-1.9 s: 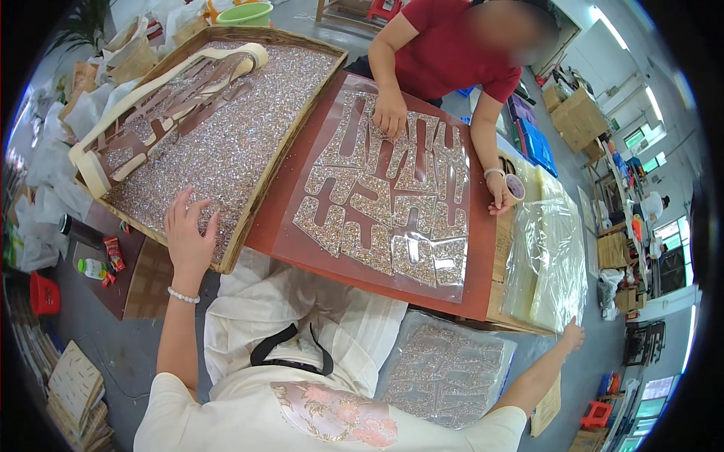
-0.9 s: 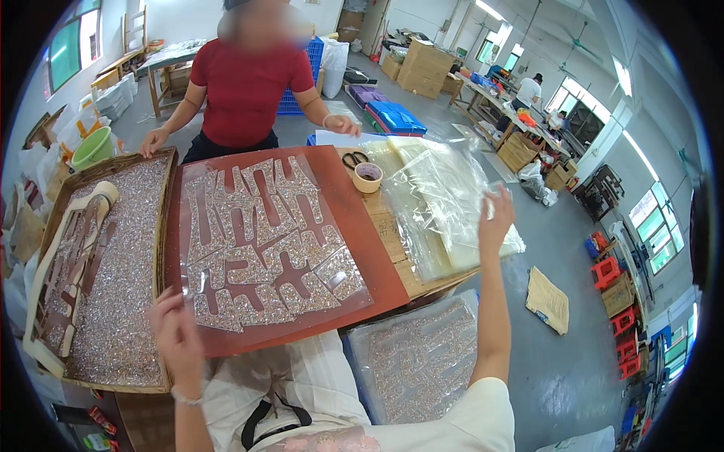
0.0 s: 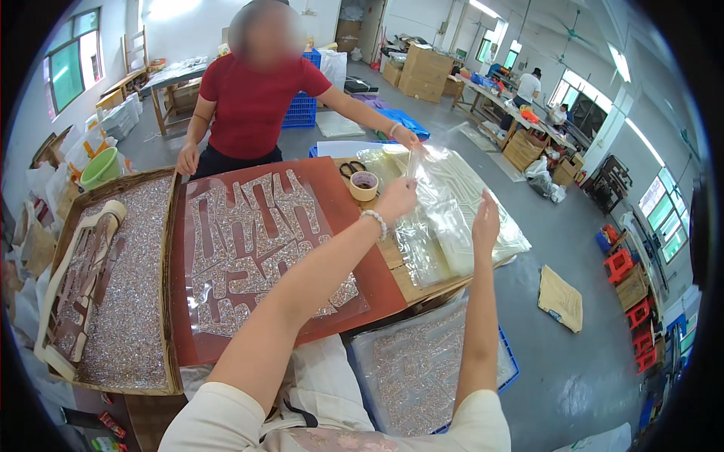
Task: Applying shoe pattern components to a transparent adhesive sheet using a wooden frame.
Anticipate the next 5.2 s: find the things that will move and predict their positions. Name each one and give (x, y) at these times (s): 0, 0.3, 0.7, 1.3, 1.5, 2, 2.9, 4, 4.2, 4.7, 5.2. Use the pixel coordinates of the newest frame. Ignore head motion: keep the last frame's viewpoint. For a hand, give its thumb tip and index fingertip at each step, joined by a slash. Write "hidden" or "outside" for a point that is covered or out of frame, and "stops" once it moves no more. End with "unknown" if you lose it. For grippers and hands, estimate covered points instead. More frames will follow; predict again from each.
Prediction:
clear plastic film sheet: (439, 209) (424, 195) (389, 154) (342, 149) (334, 142) (258, 135) (189, 214) (173, 251) (172, 254) (168, 293) (177, 298)
left hand: (419, 187)/(416, 193) (388, 141)/(396, 142) (315, 75)/(335, 86) (289, 97)/(309, 110) (263, 94)/(284, 105) (151, 116)/(176, 103) (152, 248)/(165, 236) (129, 292)/(133, 295) (126, 306)/(131, 309) (129, 349)/(136, 350) (129, 350)/(135, 351)
right hand: (477, 212)/(479, 199) (461, 228)/(467, 220) (456, 218)/(462, 212) (415, 186)/(420, 180) (419, 178)/(423, 173) (433, 182)/(443, 170) (238, 278)/(233, 271) (264, 299)/(255, 295) (268, 300)/(258, 294) (301, 322)/(285, 315) (303, 339)/(295, 332)

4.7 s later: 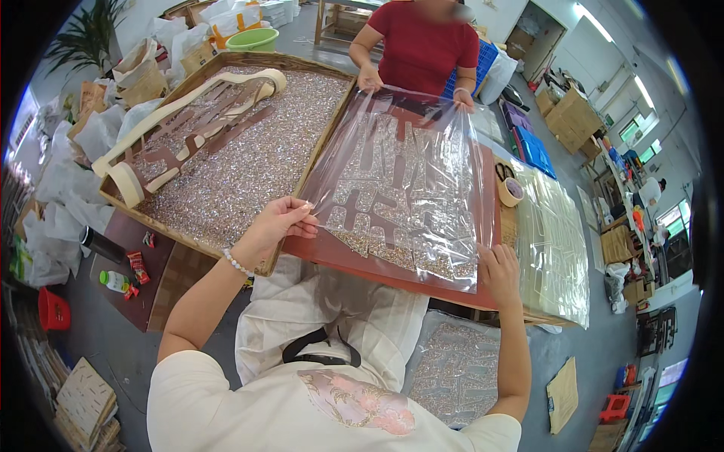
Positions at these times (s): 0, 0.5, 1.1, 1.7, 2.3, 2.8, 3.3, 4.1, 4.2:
clear plastic film sheet: (402, 181) (407, 188) (409, 180) (413, 184) (406, 176) (404, 188) (404, 194) stops
left hand: (307, 206)/(310, 211) (308, 207)/(310, 211) (312, 208)/(316, 212) (309, 185)/(317, 190) (310, 198)/(312, 178) (315, 230)/(325, 215) (324, 234)/(330, 224) (322, 241)/(323, 225) (322, 241)/(323, 225)
right hand: (484, 260)/(482, 249) (478, 273)/(478, 265) (490, 280)/(483, 263) (489, 274)/(480, 257) (478, 272)/(472, 260) (477, 278)/(471, 264) stops

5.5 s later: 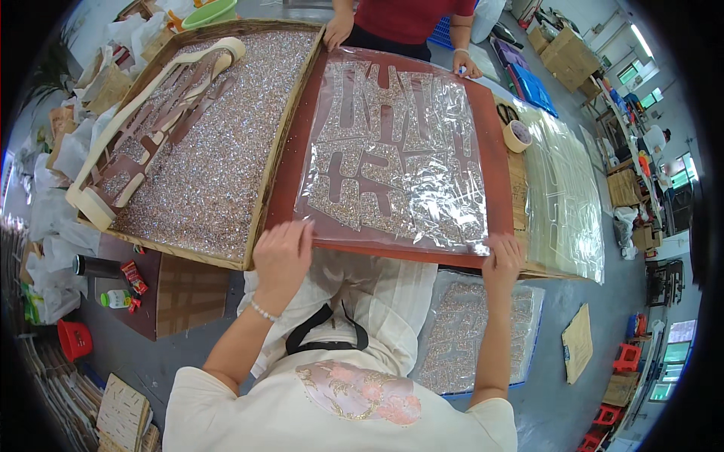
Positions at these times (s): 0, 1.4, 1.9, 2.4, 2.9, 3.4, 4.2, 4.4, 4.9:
clear plastic film sheet: (394, 153) (394, 153) (410, 155) (519, 229) (568, 343) (506, 328) (483, 341) (483, 341) hidden
sheet with glittery shoe pieces: (394, 155) (394, 155) (404, 153) (494, 217) (554, 342) (492, 327) (488, 331) stops
left hand: (311, 228)/(310, 211) (341, 210)/(310, 176) (319, 221)/(309, 200) (432, 277)/(436, 257) (526, 299)/(526, 301) (471, 277)/(467, 277) (363, 253)/(362, 230) (317, 232)/(281, 198) (298, 218)/(269, 190)
right hand: (491, 249)/(484, 231) (485, 166)/(496, 159) (484, 149)/(490, 160) (563, 231)/(560, 227) (553, 411)/(549, 405) (498, 375)/(495, 377) (480, 336)/(484, 334) (438, 292)/(440, 284) (375, 242)/(380, 220)

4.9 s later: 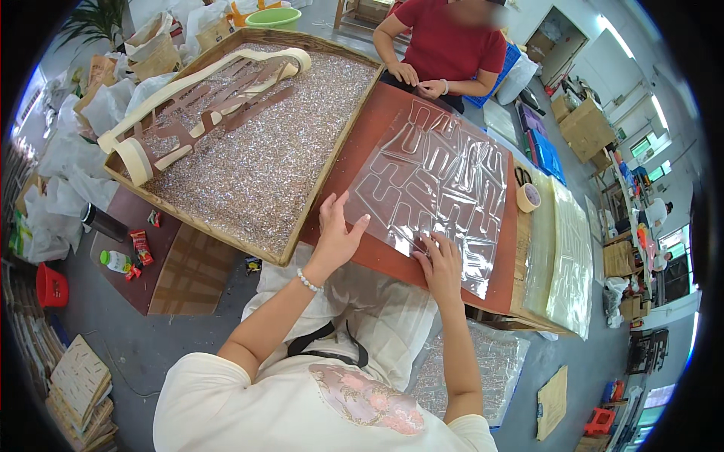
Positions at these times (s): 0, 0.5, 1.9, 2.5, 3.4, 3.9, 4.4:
transparent sheet with pattern outlines: (432, 190) (437, 190) (449, 194) (452, 191) (487, 187) stops
left hand: (366, 220)/(344, 192) (364, 205)/(345, 191) (454, 179)/(454, 142) (447, 150)/(452, 122) (454, 125)/(466, 110) (448, 116)/(459, 105) (455, 119)/(463, 108)
right hand: (418, 253)/(427, 236) (411, 258)/(417, 241) (470, 224)/(476, 213) (472, 217)/(475, 210) (482, 214)/(485, 206) (474, 212)/(479, 201) (455, 124)/(460, 112)

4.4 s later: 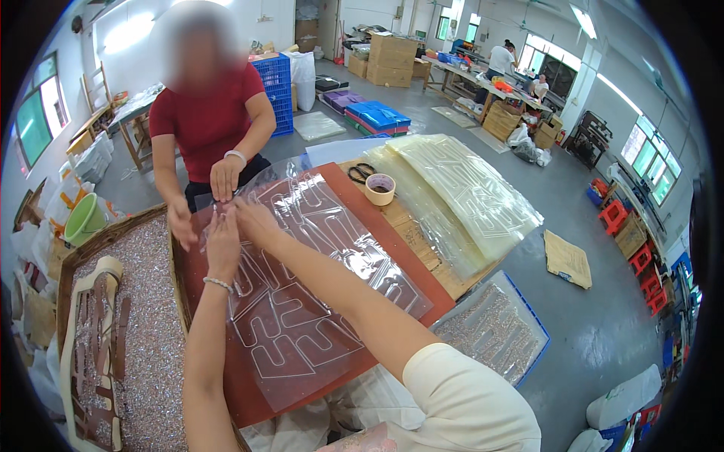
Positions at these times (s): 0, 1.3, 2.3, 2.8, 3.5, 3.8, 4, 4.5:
transparent sheet with pattern outlines: (311, 282) (274, 310) (287, 373) (272, 386) (272, 380) (256, 377) (255, 366) (265, 364)
thin clear backing film: hidden (282, 300) (287, 353) (274, 377) (277, 379) (259, 382) (259, 372) (277, 383)
left hand: (231, 226)/(229, 206) (233, 275)/(225, 261) (277, 344)/(259, 324) (274, 367)/(256, 349) (280, 391)/(265, 375) (271, 386)/(255, 369) (267, 383)/(250, 366) (280, 384)/(262, 367)
right hand: (239, 225)/(232, 209) (240, 263)/(238, 256) (285, 330)/(277, 320) (246, 317)/(225, 314) (299, 331)/(286, 314) (282, 290)/(260, 284) (277, 251)/(265, 248) (316, 275)/(298, 262)

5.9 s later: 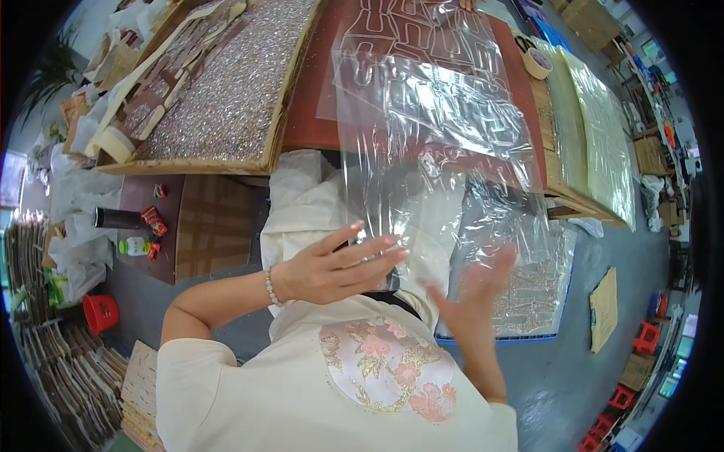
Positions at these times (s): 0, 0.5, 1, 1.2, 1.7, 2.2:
thin clear backing film: (436, 158) (432, 139) (444, 146) (480, 163) (483, 153) (516, 200)
left hand: (376, 280)/(395, 263) (351, 91)/(377, 44) (377, 121)/(388, 96) (414, 193)/(424, 159) (356, 101)/(370, 75) (365, 200)/(384, 173)
right hand: (435, 281)/(488, 244) (414, 247)/(406, 228) (510, 276)/(500, 270) (578, 331)/(568, 317) (586, 323)/(578, 309) (608, 352)/(609, 330)

